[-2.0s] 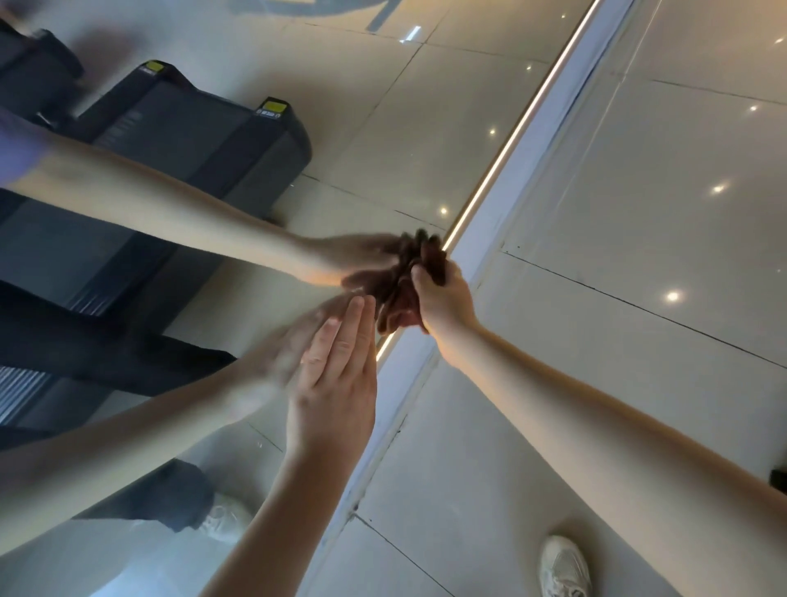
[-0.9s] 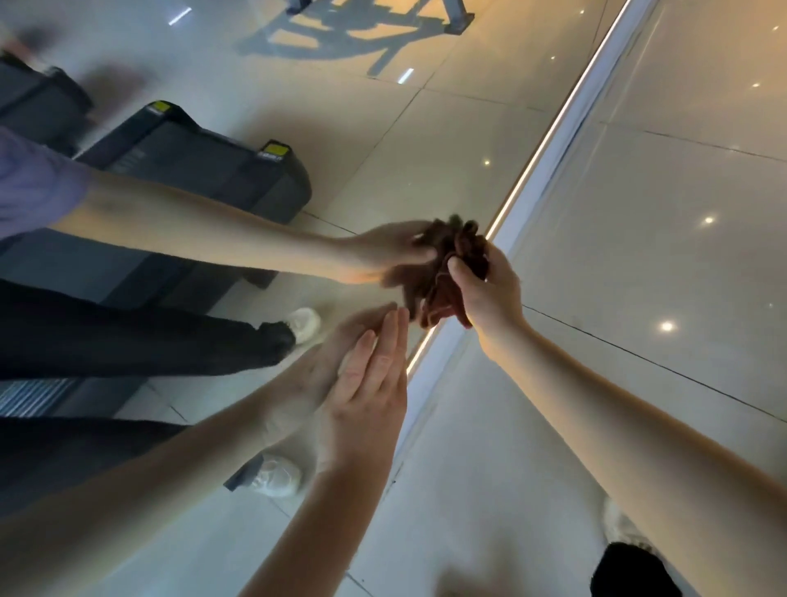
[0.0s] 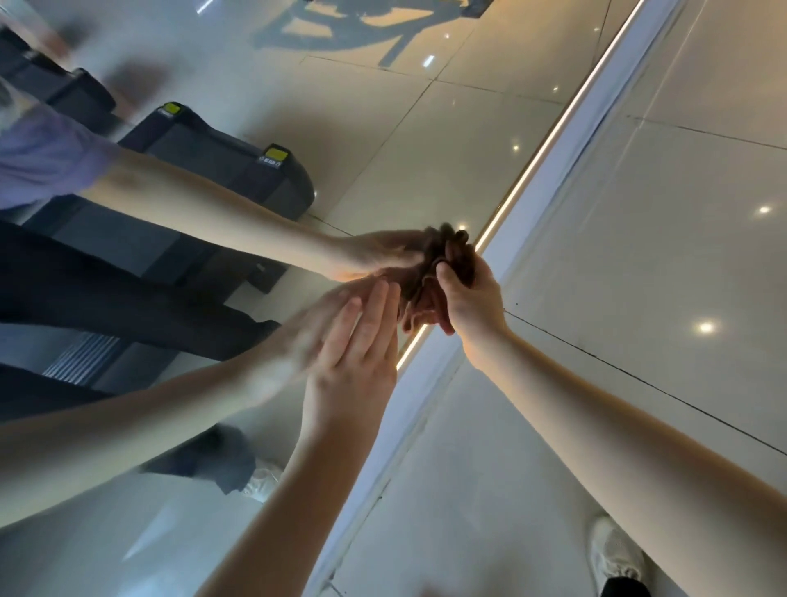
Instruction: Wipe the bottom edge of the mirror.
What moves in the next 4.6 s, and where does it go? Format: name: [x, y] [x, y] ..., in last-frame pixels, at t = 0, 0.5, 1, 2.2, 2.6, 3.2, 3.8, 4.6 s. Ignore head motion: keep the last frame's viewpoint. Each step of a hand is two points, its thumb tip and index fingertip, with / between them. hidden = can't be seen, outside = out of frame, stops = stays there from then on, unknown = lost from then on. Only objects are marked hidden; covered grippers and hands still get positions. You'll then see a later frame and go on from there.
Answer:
dark brown cloth: [443, 282] [450, 276] [467, 256] [531, 160] [556, 121] [590, 64] [609, 35] [619, 24]
left hand: [384, 344]/[386, 287] [400, 327]/[405, 273] [422, 280]/[427, 232] [497, 184]/[512, 123] [514, 161]/[503, 135] [555, 108]/[558, 44] [612, 19]/outside outside
right hand: [442, 266]/[449, 249] [453, 255]/[460, 242] [464, 235]/[463, 232] [535, 139]/[539, 138] [562, 97]/[569, 95] [606, 40]/[599, 50] [618, 15]/[615, 20] [624, 7]/[616, 12]

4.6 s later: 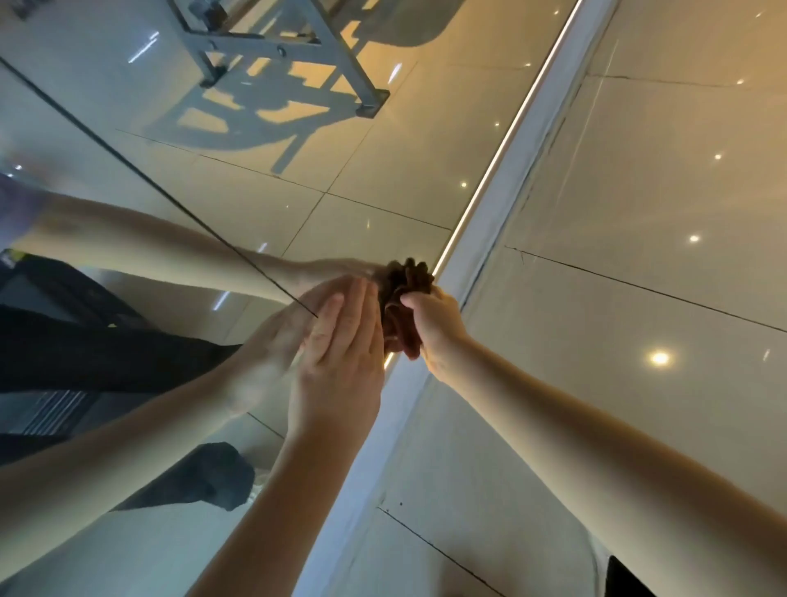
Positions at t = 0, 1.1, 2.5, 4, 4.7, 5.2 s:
dark brown cloth: [408, 310] [431, 268] [482, 179] [524, 90] [540, 80] [555, 42]
left hand: [382, 341]/[366, 285] [400, 287]/[394, 245] [432, 246]/[434, 184] [490, 130]/[488, 98] [522, 79]/[529, 28] [545, 45]/[529, 41]
right hand: [405, 301]/[409, 283] [428, 270]/[429, 248] [488, 178]/[494, 163] [530, 86]/[530, 79] [537, 77]/[537, 72] [555, 35]/[554, 34]

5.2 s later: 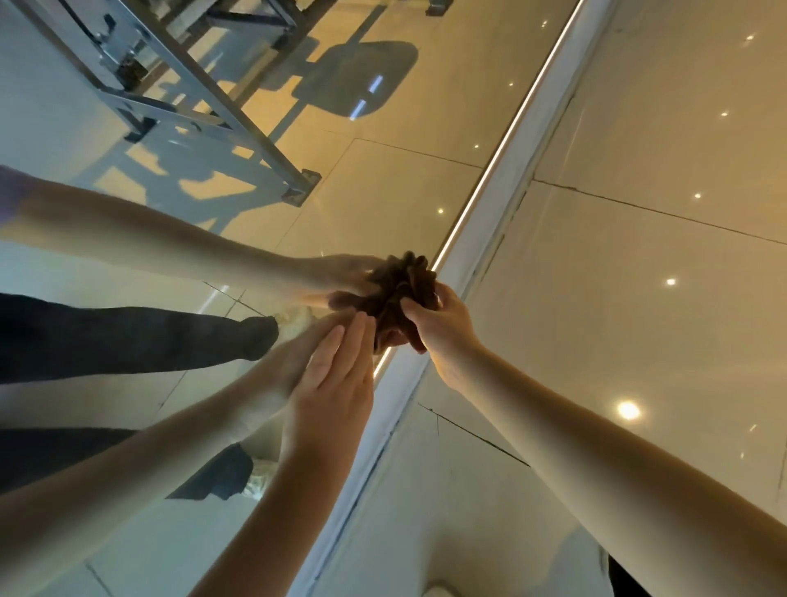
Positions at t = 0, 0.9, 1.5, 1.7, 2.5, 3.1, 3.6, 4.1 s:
dark brown cloth: [409, 303] [456, 217] [462, 219] [472, 194] [482, 167] [505, 125] [519, 114] [524, 110]
left hand: [359, 374]/[354, 334] [423, 235]/[411, 200] [422, 230]/[421, 196] [451, 203]/[443, 176] [450, 196]/[444, 172] [463, 173]/[457, 141] [483, 150]/[474, 126] [506, 114]/[499, 83]
right hand: [405, 303]/[414, 283] [455, 211]/[461, 201] [459, 213]/[466, 202] [470, 186]/[478, 175] [486, 156]/[489, 151] [507, 122]/[510, 110] [520, 114]/[524, 106] [524, 98]/[524, 96]

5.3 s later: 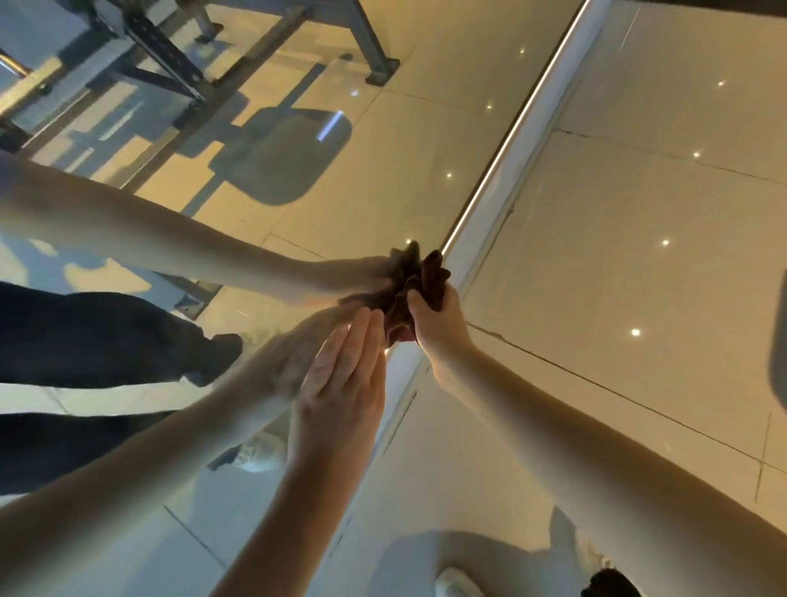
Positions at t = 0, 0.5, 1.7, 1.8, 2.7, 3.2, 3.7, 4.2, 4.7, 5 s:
dark brown cloth: [416, 297] [432, 269] [472, 205] [480, 176] [501, 135] [514, 107] [515, 112] [533, 63] [545, 40] [537, 78]
left hand: [366, 367]/[363, 313] [402, 309]/[394, 269] [466, 181]/[463, 147] [462, 181]/[456, 150] [482, 142]/[469, 121] [498, 127]/[496, 77] [497, 110]/[485, 83] [523, 52]/[510, 20] [525, 65]/[518, 20] [532, 61]/[533, 8]
right hand: [408, 292]/[424, 275] [433, 258]/[439, 246] [461, 199]/[466, 192] [476, 171]/[485, 161] [500, 128]/[509, 119] [513, 101]/[516, 93] [513, 96]/[517, 96] [531, 47]/[537, 41] [545, 31]/[550, 21] [542, 62]/[543, 66]

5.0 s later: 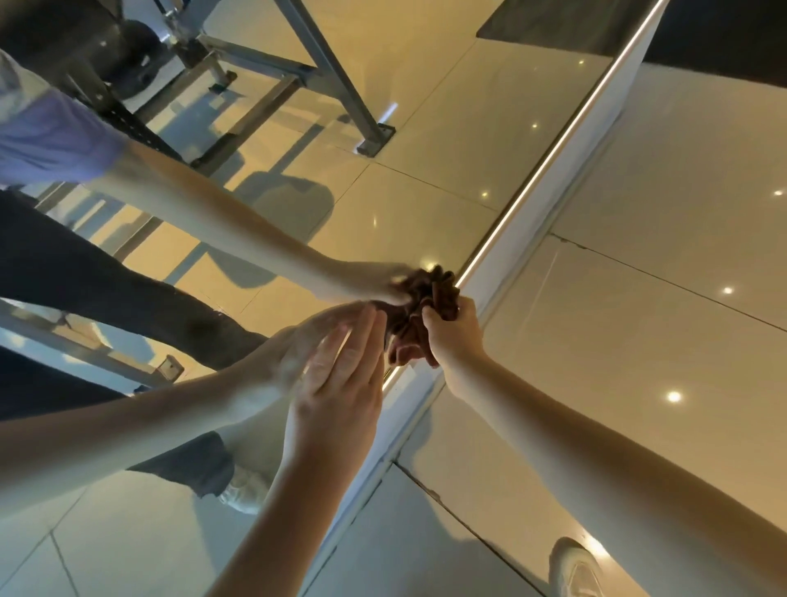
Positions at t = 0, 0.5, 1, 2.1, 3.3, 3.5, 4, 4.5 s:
dark brown cloth: [425, 316] [448, 284] [468, 259] [530, 151] [557, 139] [567, 110] [595, 72] [601, 82]
left hand: [366, 367]/[364, 308] [404, 329]/[394, 292] [428, 297]/[430, 248] [486, 206]/[486, 163] [541, 150]/[547, 94] [538, 146]/[541, 93] [553, 127]/[560, 65] [592, 66]/[607, 5]
right hand: [427, 306]/[441, 292] [451, 276]/[463, 258] [468, 245]/[480, 235] [534, 142]/[543, 132] [556, 137]/[562, 127] [572, 96]/[575, 96] [596, 68]/[602, 64] [600, 69]/[606, 70]

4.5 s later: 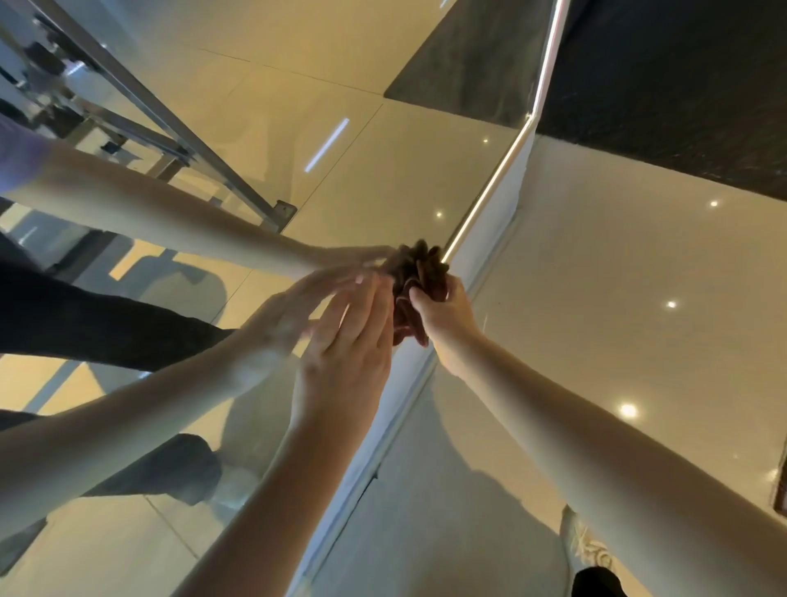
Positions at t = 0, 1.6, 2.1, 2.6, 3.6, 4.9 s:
dark brown cloth: [419, 295] [482, 184] [512, 135] [535, 88] [547, 22] [522, 134]
left hand: [371, 330]/[370, 272] [448, 213]/[453, 162] [496, 129]/[503, 79] [532, 74]/[518, 49] [526, 15]/outside [503, 110]/[501, 87]
right hand: [411, 288]/[428, 274] [487, 168]/[489, 161] [516, 118]/[520, 118] [535, 73]/[542, 71] outside [520, 139]/[523, 125]

